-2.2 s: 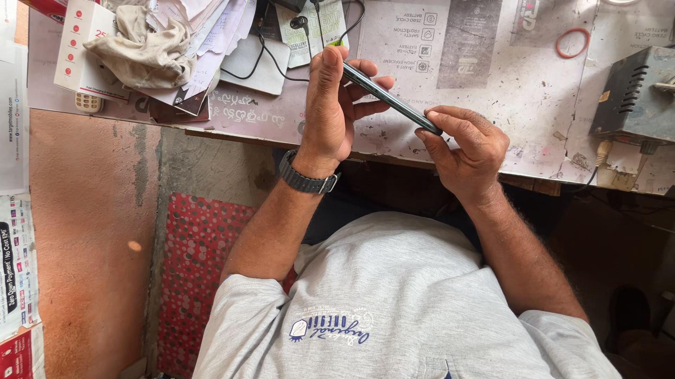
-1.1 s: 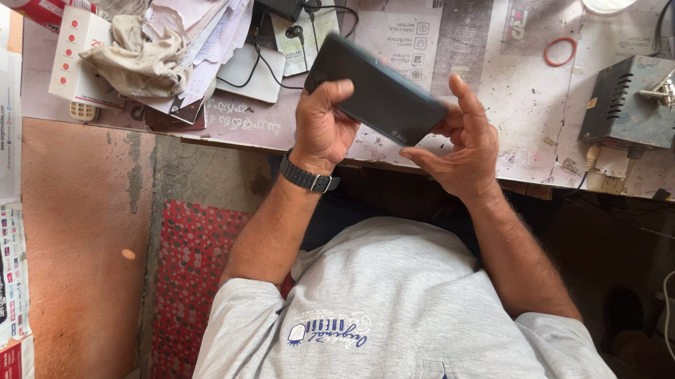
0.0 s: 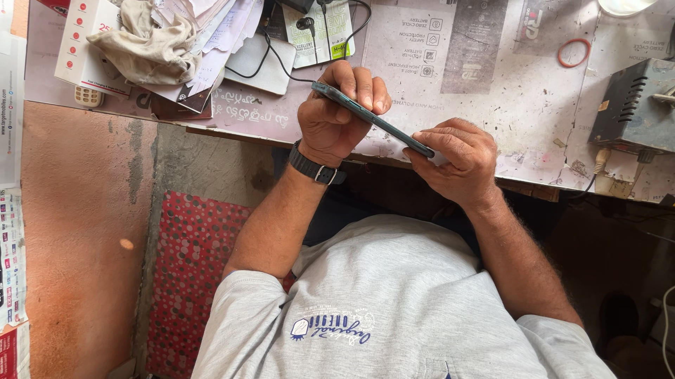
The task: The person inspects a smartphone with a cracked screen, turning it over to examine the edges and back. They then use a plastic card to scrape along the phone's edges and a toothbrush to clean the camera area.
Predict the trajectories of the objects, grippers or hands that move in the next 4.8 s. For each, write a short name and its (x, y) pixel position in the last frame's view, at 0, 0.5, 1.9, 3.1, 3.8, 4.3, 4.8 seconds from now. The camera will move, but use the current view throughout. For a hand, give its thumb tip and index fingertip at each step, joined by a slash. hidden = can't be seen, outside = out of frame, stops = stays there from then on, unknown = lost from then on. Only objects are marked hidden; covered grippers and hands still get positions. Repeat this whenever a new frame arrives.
dark teal smartphone with cracked screen: (372, 119) (372, 118) (375, 93) (381, 85) (383, 84) (406, 85) (408, 83)
left hand: (343, 116)/(346, 99) (342, 114)/(345, 97) (318, 70)/(357, 45) (303, 67)/(358, 19) (306, 63)/(363, 13) (393, 82)/(370, 4) (388, 77)/(364, 14)
right hand: (403, 146)/(417, 138) (402, 146)/(418, 140) (412, 147)/(430, 139) (396, 151)/(424, 104) (395, 153)/(424, 106) (427, 159)/(428, 103) (442, 152)/(431, 105)

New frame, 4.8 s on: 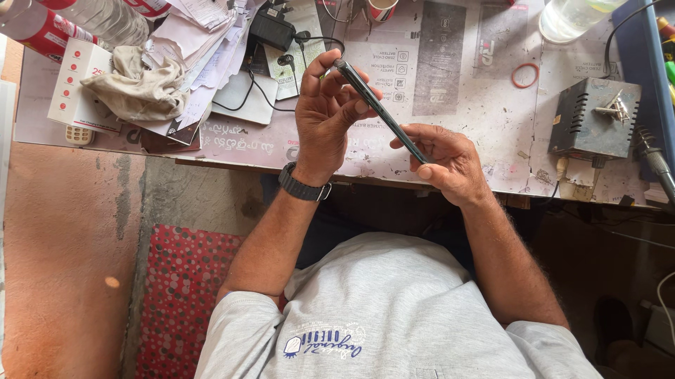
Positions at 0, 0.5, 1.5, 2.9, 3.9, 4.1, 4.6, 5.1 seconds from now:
left hand: (363, 107)/(338, 55) (362, 105)/(340, 54) (348, 117)/(332, 61) (366, 123)/(337, 59) (373, 122)/(339, 62) (373, 123)/(339, 62) (363, 131)/(342, 57) (356, 129)/(341, 56)
right hand: (417, 172)/(405, 131) (411, 178)/(404, 134) (405, 177)/(403, 134) (408, 183)/(404, 137) (412, 183)/(405, 139) (412, 183)/(405, 139) (402, 190)/(400, 138) (398, 190)/(397, 138)

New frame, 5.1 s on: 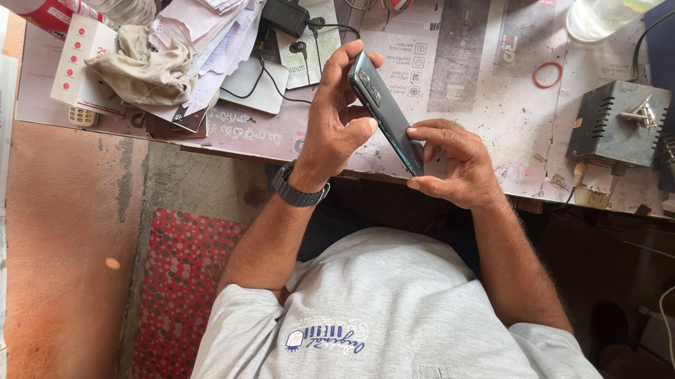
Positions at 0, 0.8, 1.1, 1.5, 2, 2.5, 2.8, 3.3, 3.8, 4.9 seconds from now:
dark teal smartphone with cracked screen: (386, 114) (384, 112) (383, 112) (383, 112) (383, 112) (383, 113) (384, 113) (387, 112) (393, 111) (399, 93)
left hand: (369, 124)/(358, 47) (355, 129)/(361, 46) (353, 129)/(361, 46) (359, 126)/(359, 47) (361, 124)/(359, 46) (358, 125)/(359, 46) (364, 123)/(361, 46) (374, 119)/(361, 46) (382, 113)/(362, 48) (384, 112)/(388, 77)
right hand: (408, 189)/(411, 135) (396, 184)/(404, 132) (395, 183)/(404, 132) (399, 182)/(405, 133) (400, 182)/(407, 132) (398, 181)/(405, 132) (401, 182)/(407, 132) (408, 181)/(409, 132) (417, 177)/(413, 132) (420, 154)/(422, 118)

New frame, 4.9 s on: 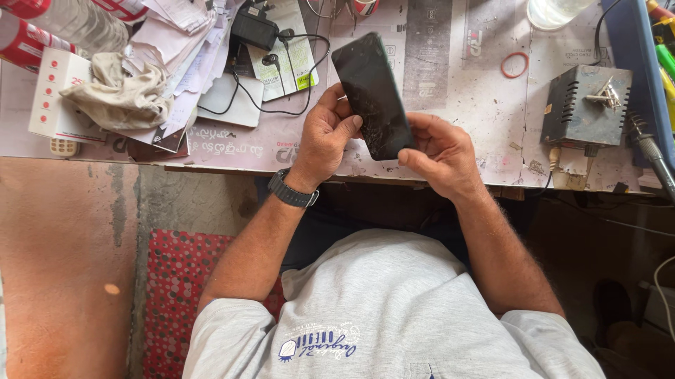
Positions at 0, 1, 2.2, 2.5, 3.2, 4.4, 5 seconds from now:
right hand: (399, 154)/(397, 118) (383, 176)/(386, 134) (386, 176)/(388, 133) stops

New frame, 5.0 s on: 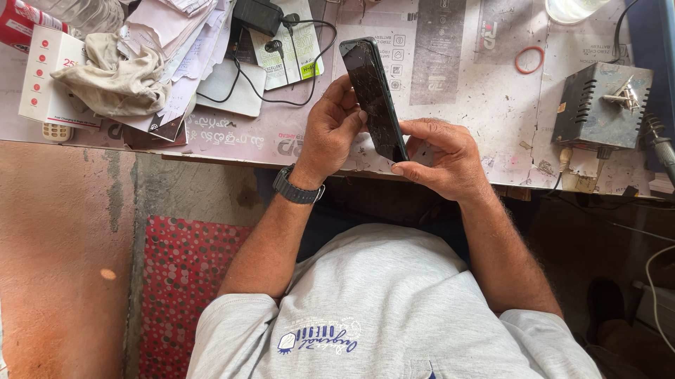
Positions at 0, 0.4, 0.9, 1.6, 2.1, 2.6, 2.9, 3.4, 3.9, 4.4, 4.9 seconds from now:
dark teal smartphone with cracked screen: (373, 100) (373, 102) (373, 104) (384, 105) (385, 103) (388, 106) (389, 106) (390, 105) (389, 107) (388, 106) (385, 100)
left hand: (366, 110)/(367, 74) (365, 112)/(366, 75) (367, 114)/(367, 77) (364, 117)/(365, 78) (362, 123)/(362, 77) (362, 125)/(365, 81) (362, 125)/(366, 81) (362, 125)/(366, 81) (363, 127)/(368, 81) (363, 123)/(368, 80) (367, 106)/(370, 71)
right hand: (393, 173)/(397, 127) (393, 174)/(396, 129) (393, 176)/(396, 131) (404, 147)/(409, 106) (416, 134)/(437, 83) (411, 138)/(422, 95) (411, 138)/(423, 94) (413, 137)/(423, 95) (413, 138)/(423, 95) (411, 137)/(420, 93) (407, 122)/(417, 95)

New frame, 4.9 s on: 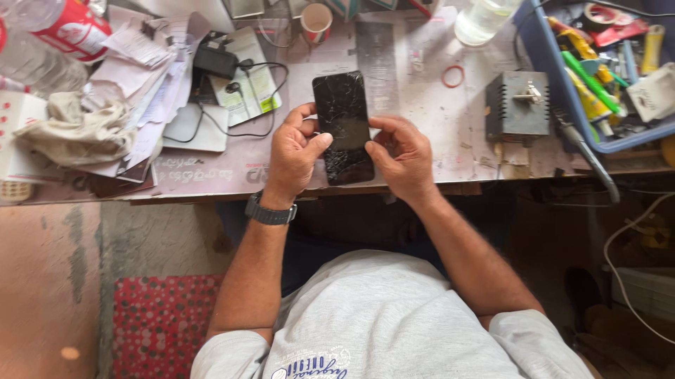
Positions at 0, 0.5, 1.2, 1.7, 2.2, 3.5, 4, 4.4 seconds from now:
dark teal smartphone with cracked screen: (344, 127) (342, 145) (355, 139) (365, 130) (365, 130) (375, 126) (377, 121) (355, 130)
left hand: (328, 135)/(326, 104) (325, 150)/(322, 117) (352, 134)/(339, 108) (365, 137)/(346, 111) (356, 142)/(344, 123) (371, 142)/(360, 134) (366, 138)/(353, 114) (342, 136)/(321, 102)
right hand: (367, 145)/(371, 120) (361, 161)/(363, 149) (491, 144)/(511, 117) (485, 144)/(496, 129) (419, 144)/(421, 134) (385, 149)/(399, 115) (392, 141)/(416, 101) (349, 178)/(349, 150)

